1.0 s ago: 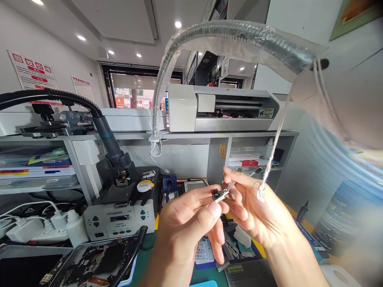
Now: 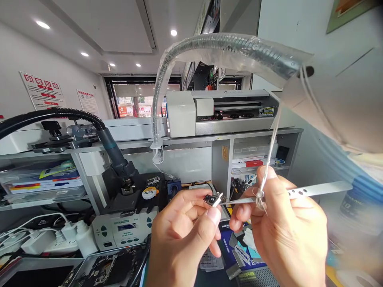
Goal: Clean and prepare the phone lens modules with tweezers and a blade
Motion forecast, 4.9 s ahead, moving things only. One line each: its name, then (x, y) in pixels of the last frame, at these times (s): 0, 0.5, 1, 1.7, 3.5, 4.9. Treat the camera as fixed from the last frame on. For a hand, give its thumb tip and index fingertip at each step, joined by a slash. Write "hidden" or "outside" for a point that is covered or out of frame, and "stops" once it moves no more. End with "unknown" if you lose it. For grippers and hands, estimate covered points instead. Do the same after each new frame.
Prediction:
dual-lens phone camera module: (213, 199) (215, 201) (218, 200) (220, 201) (204, 192) (189, 269)
left hand: (221, 205)/(213, 197) (219, 204)/(215, 198) (220, 205)/(221, 199) (216, 199)/(235, 213) (200, 192)/(207, 201) (185, 266)/(190, 270)
right hand: (254, 166)/(248, 195) (260, 168)/(248, 197) (263, 166)/(251, 201) (261, 162)/(258, 208) unknown

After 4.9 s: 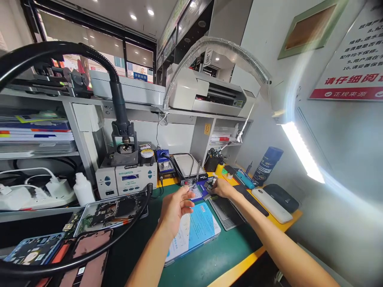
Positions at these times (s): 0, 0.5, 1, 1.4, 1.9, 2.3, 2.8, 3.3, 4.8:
thin razor blade: hidden (210, 182) (194, 185) (195, 193) (195, 190) (192, 190) (195, 191) (195, 194) (196, 197)
left hand: (188, 187)/(190, 190) (190, 187)/(192, 190) (188, 188)/(189, 197) (190, 188)/(194, 200) (193, 193)/(194, 201) (193, 201)/(192, 200) (192, 199)/(192, 200) (193, 200)/(190, 195) (190, 201)/(194, 193)

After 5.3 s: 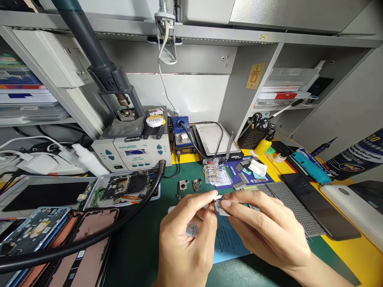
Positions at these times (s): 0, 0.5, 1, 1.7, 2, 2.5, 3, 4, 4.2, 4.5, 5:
thin razor blade: (224, 206) (225, 206) (226, 206) (227, 207) (227, 207) (227, 207) (227, 207) (232, 201) (229, 190) (228, 196) (227, 201)
right hand: (234, 207)/(223, 207) (235, 209)/(225, 208) (234, 209)/(226, 207) (234, 208)/(226, 208) (235, 208)/(228, 208) (234, 209)/(227, 208) (235, 209)/(227, 208) (237, 203)/(231, 203) (233, 197)/(229, 197) (230, 200)/(227, 202) (231, 205)/(228, 207)

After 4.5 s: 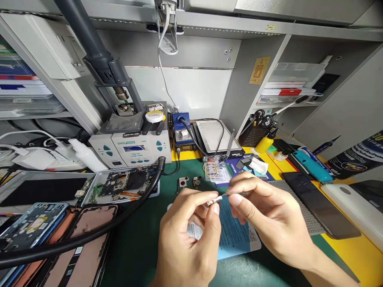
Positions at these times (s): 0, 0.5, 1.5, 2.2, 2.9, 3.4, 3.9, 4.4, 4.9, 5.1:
thin razor blade: (229, 194) (229, 199) (227, 210) (226, 208) (227, 210) (232, 221) (232, 220) (232, 221) (235, 219) (235, 218)
left hand: (217, 207)/(221, 200) (215, 208)/(222, 200) (210, 209)/(224, 201) (208, 211)/(223, 201) (210, 210)/(221, 199) (208, 210)/(222, 201) (205, 212)/(222, 203) (207, 209)/(223, 202) (214, 208)/(219, 199) (212, 209)/(222, 200)
right hand: (232, 198)/(228, 200) (232, 203)/(229, 205) (239, 206)/(225, 207) (238, 209)/(225, 207) (237, 209)/(227, 208) (244, 213)/(231, 216) (245, 214)/(232, 218) (245, 216)/(233, 218) (244, 213)/(234, 216) (244, 212)/(235, 215)

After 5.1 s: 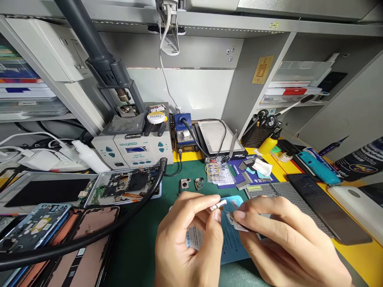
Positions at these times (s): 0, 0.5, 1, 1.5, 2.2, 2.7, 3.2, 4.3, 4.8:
thin razor blade: (238, 222) (239, 223) (244, 206) (238, 195) (235, 194) (234, 198) (236, 196) (230, 198) (234, 194)
left hand: (215, 213)/(225, 203) (215, 214)/(227, 207) (216, 202)/(218, 203) (222, 206)/(222, 193) (221, 204)/(219, 192) (223, 204)/(222, 196) (227, 207)/(224, 205) (223, 206)/(222, 195) (222, 210)/(221, 195)
right hand: (248, 217)/(238, 219) (246, 220)/(237, 222) (241, 206)/(240, 205) (235, 199)/(230, 202) (233, 200)/(228, 204) (227, 204)/(228, 206) (228, 203)/(230, 207) (224, 206)/(227, 203) (233, 194)/(229, 200)

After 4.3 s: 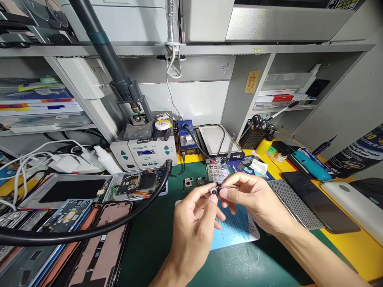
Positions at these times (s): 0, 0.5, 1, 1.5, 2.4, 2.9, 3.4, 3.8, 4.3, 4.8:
dual-lens phone camera module: (214, 191) (219, 191) (221, 194) (221, 193) (222, 193) (222, 193) (205, 182) (202, 182) (201, 194) (195, 197)
thin razor blade: (225, 187) (227, 184) (227, 183) (227, 181) (227, 182) (227, 182) (237, 161) (252, 149) (241, 163) (246, 161)
left hand: (219, 193)/(219, 187) (219, 196)/(218, 186) (222, 200)/(221, 188) (225, 200)/(221, 187) (223, 202)/(220, 187) (224, 201)/(220, 188) (212, 189)/(204, 179) (210, 186)/(201, 177) (209, 202)/(202, 190) (202, 204)/(196, 191)
right hand: (220, 193)/(223, 192) (227, 184)/(224, 189) (226, 184)/(226, 194) (228, 180)/(228, 192) (228, 181)/(229, 194) (229, 180)/(227, 193) (240, 162)/(237, 167) (252, 149)/(250, 150) (237, 165)/(239, 160) (243, 162)/(247, 157)

